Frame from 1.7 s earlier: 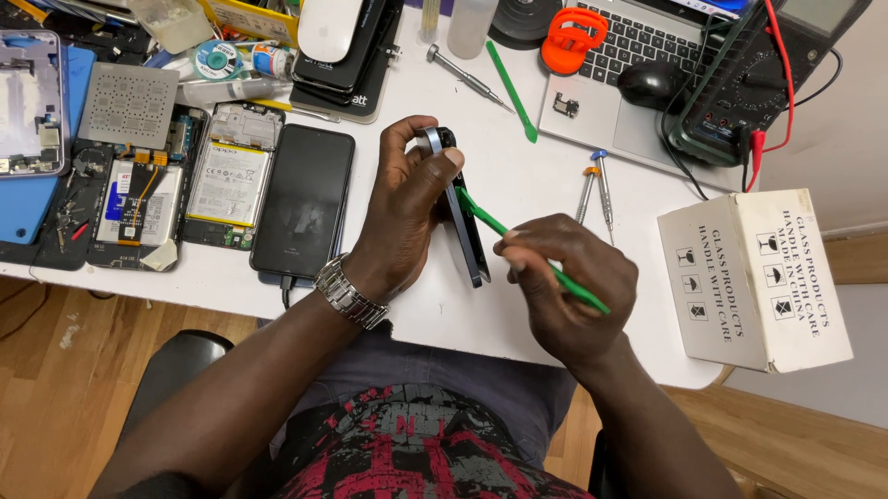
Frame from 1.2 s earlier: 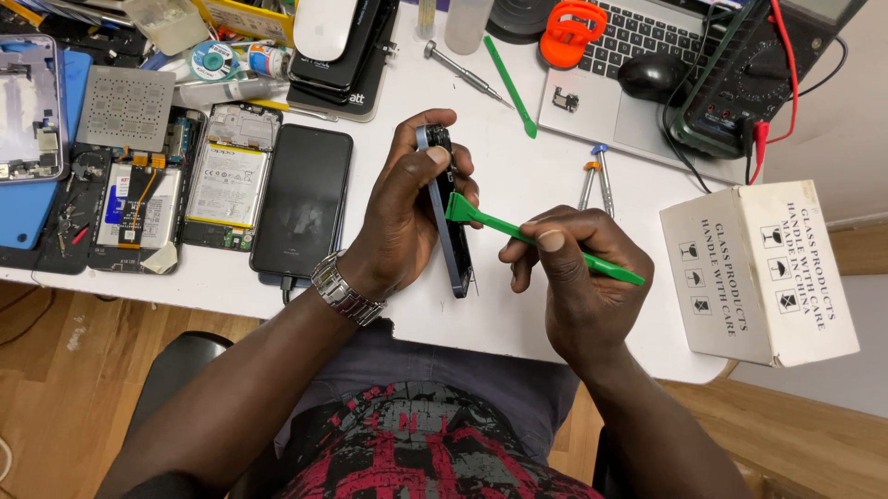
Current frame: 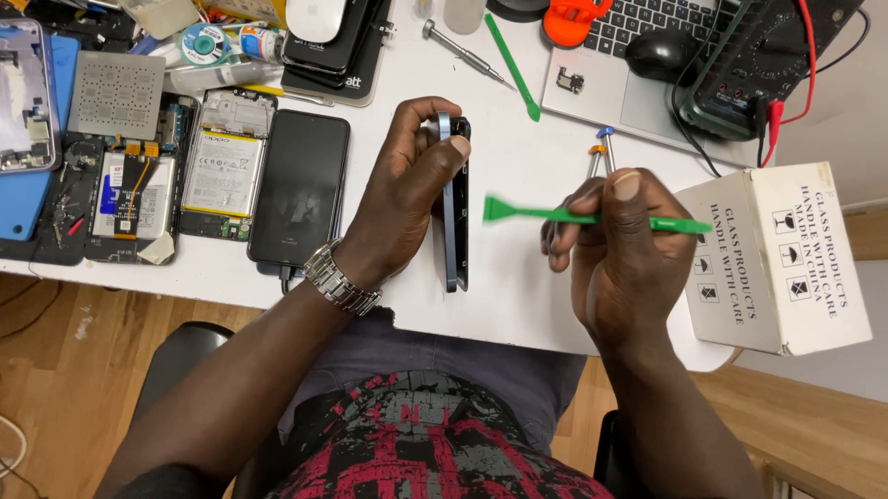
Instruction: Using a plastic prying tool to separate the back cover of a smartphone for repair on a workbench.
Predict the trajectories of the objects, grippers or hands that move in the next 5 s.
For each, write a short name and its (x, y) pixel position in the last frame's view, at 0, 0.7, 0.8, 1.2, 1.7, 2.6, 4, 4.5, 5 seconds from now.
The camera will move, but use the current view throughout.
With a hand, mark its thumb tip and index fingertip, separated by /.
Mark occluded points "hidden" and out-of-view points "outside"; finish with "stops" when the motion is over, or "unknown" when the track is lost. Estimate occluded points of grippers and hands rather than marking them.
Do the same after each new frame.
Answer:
blue smartphone body: (450, 204) (462, 213) (462, 213) (465, 216) (462, 217) (457, 215) (456, 207) stops
smartphone back cover: (462, 204) (482, 213) (482, 212) (484, 216) (481, 215) (480, 212) (476, 206) stops
green pry tool with wide flat blade: (597, 219) (545, 193) (545, 192) (544, 193) (530, 202) (531, 202) (516, 209) stops
left hand: (459, 144)/(460, 116) (478, 164)/(462, 127) (480, 167)/(467, 129) (485, 180)/(469, 131) (486, 171)/(476, 137) (475, 173)/(474, 134) (482, 175)/(471, 128) (480, 182)/(470, 132) (475, 173)/(462, 125)
right hand: (624, 177)/(580, 212) (486, 210)/(499, 192) (487, 210)/(498, 188) (485, 209)/(495, 187) (480, 230)/(485, 175) (482, 228)/(489, 176) (482, 232)/(481, 173) (483, 232)/(481, 175) (473, 233)/(474, 174)

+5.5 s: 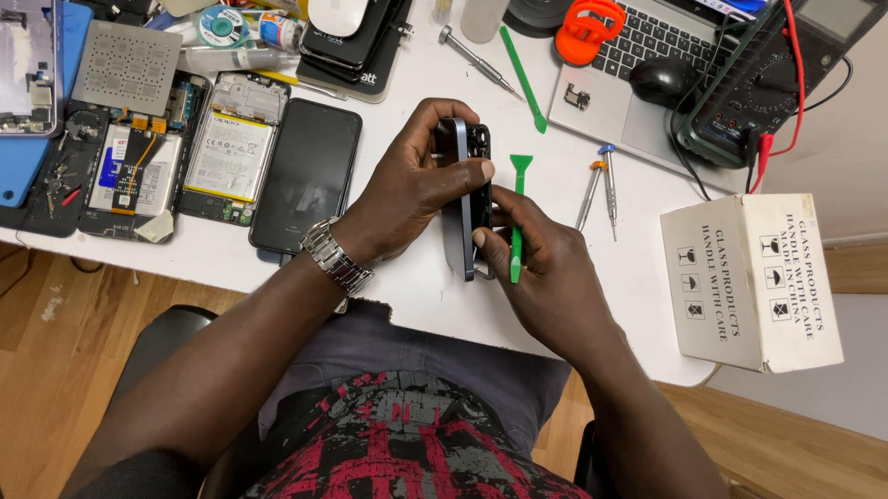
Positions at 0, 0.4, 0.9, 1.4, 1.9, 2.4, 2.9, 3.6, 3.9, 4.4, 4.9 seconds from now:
blue smartphone body: (462, 202) (465, 204) (460, 205) (452, 197) (445, 187) (444, 184) (447, 181) (448, 171) (444, 178) (447, 184) (438, 177)
smartphone back cover: (481, 202) (483, 204) (480, 205) (483, 194) (488, 190) (501, 185) (507, 186) (517, 172) (512, 175) (511, 183) (497, 166)
green pry tool with wide flat blade: (518, 219) (516, 221) (518, 220) (534, 209) (547, 204) (556, 197) (569, 186) (618, 161) (620, 161) (616, 156) (596, 156)
left hand: (488, 170)/(478, 125) (492, 176)/(485, 130) (489, 174)/(488, 130) (477, 155)/(476, 107) (463, 129)/(468, 103) (436, 110)/(481, 101) (412, 105)/(499, 110) (402, 85)/(505, 110) (396, 95)/(403, 109) (401, 103)/(424, 111) (390, 103)/(408, 105)
right hand: (481, 236)/(485, 192) (482, 239)/(482, 191) (484, 236)/(484, 184) (506, 213)/(499, 173) (523, 211)/(517, 168) (533, 207)/(533, 162) (532, 195)/(536, 155) (618, 161)/(582, 156) (607, 157)/(586, 151) (638, 153)/(590, 155) (527, 180)/(553, 159)

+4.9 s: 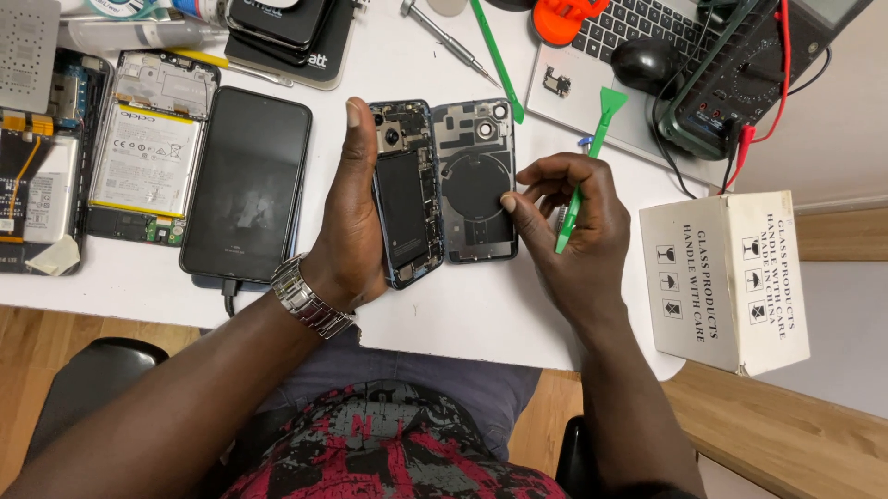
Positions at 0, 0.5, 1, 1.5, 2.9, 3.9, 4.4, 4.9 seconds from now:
blue smartphone body: (407, 193) (411, 193) (419, 203) (423, 209) hidden hidden hidden hidden
smartphone back cover: (475, 180) (475, 181) (485, 195) (492, 210) (489, 213) (491, 218) hidden hidden
green pry tool with wide flat blade: (586, 171) (583, 175) (595, 174) (601, 180) (624, 177) (650, 176) (674, 183) (669, 170)
left hand: (345, 116)/(366, 101) (355, 118)/(381, 106) (373, 131)/(393, 119) (379, 130)/(400, 114) unknown
right hand: (508, 195)/(537, 173) (518, 188)/(537, 183) (525, 183)/(545, 177) (538, 186)/(550, 194) (552, 181)/(569, 184) (580, 181)/(608, 173) (604, 188)/(632, 183) (633, 170)/(642, 158)

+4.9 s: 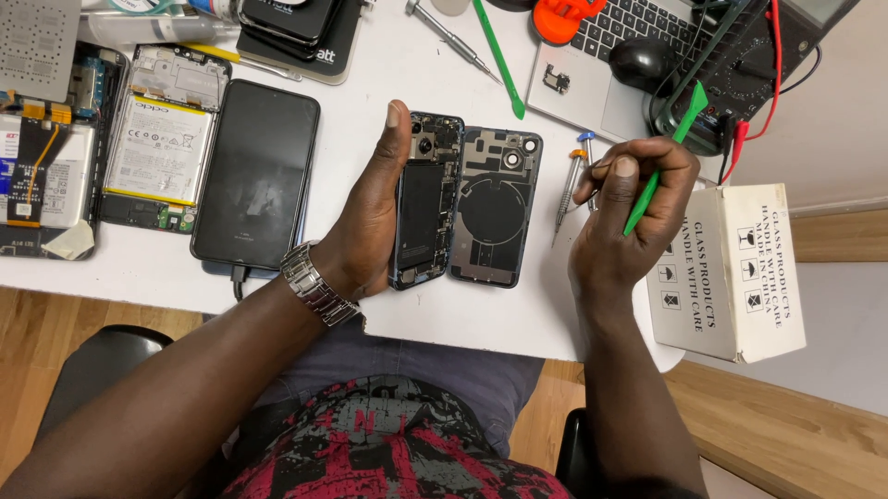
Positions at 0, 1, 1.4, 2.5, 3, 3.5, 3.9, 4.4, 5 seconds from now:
blue smartphone body: hidden (429, 198) (429, 200) (431, 205) (431, 207) (429, 202) (431, 203) (450, 245) (454, 229)
smartphone back cover: hidden (506, 209) (509, 213) (518, 221) (518, 224) (516, 217) (505, 213) (530, 250) (542, 254)
green pry tool with wide flat blade: (665, 158) (651, 158) (645, 154) (637, 163) (642, 167) (646, 194) (651, 175) (620, 120) (472, 129)
right hand: (630, 158)/(639, 147) (636, 154)/(628, 144) (576, 159)/(618, 139) (572, 161)/(595, 151) (593, 155)/(592, 148) (664, 180)/(614, 141) (618, 163)/(624, 153) (577, 143)/(579, 185) (514, 83)/(530, 89)

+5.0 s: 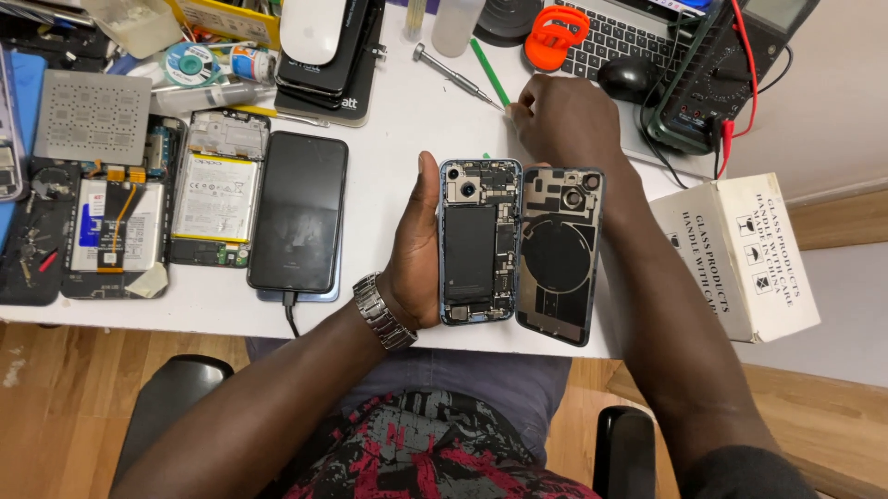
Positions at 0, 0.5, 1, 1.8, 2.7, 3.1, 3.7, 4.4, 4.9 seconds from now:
blue smartphone body: (480, 241) (475, 240) (480, 238) (468, 225) stops
smartphone back cover: (559, 255) (556, 250) (559, 242) (544, 208) (538, 203) stops
slim green spudger: (493, 79) (529, 71) (687, 197) (527, 260) (506, 260) (511, 259) (503, 259) stops
left hand: (424, 155)/(539, 173) (419, 154)/(528, 173) (424, 159)/(533, 173) (408, 150)/(524, 162) (402, 148)/(514, 160) (406, 149)/(520, 176) (401, 147)/(511, 164) stops
right hand: (516, 110)/(530, 113) (543, 113)/(554, 117) (703, 230)/(702, 199) (514, 276)/(521, 265) (487, 283)/(494, 263) (499, 277)/(503, 260) (485, 284)/(491, 264) stops

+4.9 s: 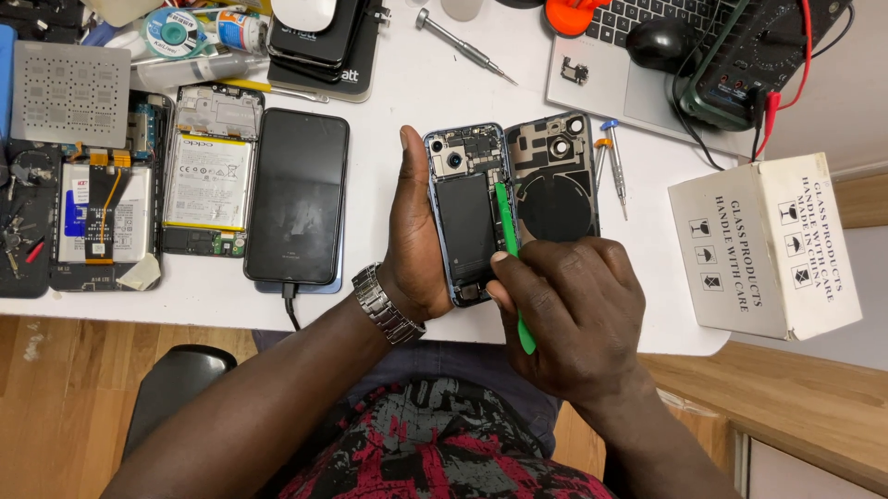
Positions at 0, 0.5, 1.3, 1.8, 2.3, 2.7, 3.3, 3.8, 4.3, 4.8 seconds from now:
blue smartphone body: (470, 213) (469, 213) (471, 212) (479, 219) (485, 223) (485, 226) (500, 230) (585, 282) (526, 227) (529, 216)
smartphone back cover: (552, 190) (552, 189) (553, 197) (555, 208) (560, 196) (541, 193) (477, 196) (428, 198) (400, 175) (400, 175)
slim green spudger: (515, 266) (513, 266) (561, 282) (647, 153) (656, 144) (611, 146) (537, 172) (478, 121) (528, 85) (634, 131)
left hand: (403, 131)/(525, 149) (399, 131)/(520, 151) (400, 134)/(516, 156) (422, 134)/(551, 149) (428, 137)/(544, 148) (431, 141)/(530, 152) (418, 132)/(570, 144) (551, 167)/(668, 211) (473, 131)/(595, 149) (502, 142)/(581, 154)
right hand: (492, 285)/(498, 261) (494, 284)/(502, 261) (550, 305)/(551, 282) (580, 201)/(601, 176) (601, 189)/(619, 148) (586, 182)/(591, 134) (495, 214)/(493, 168) (480, 176)/(477, 167) (526, 163)/(525, 183) (602, 184)/(601, 159)

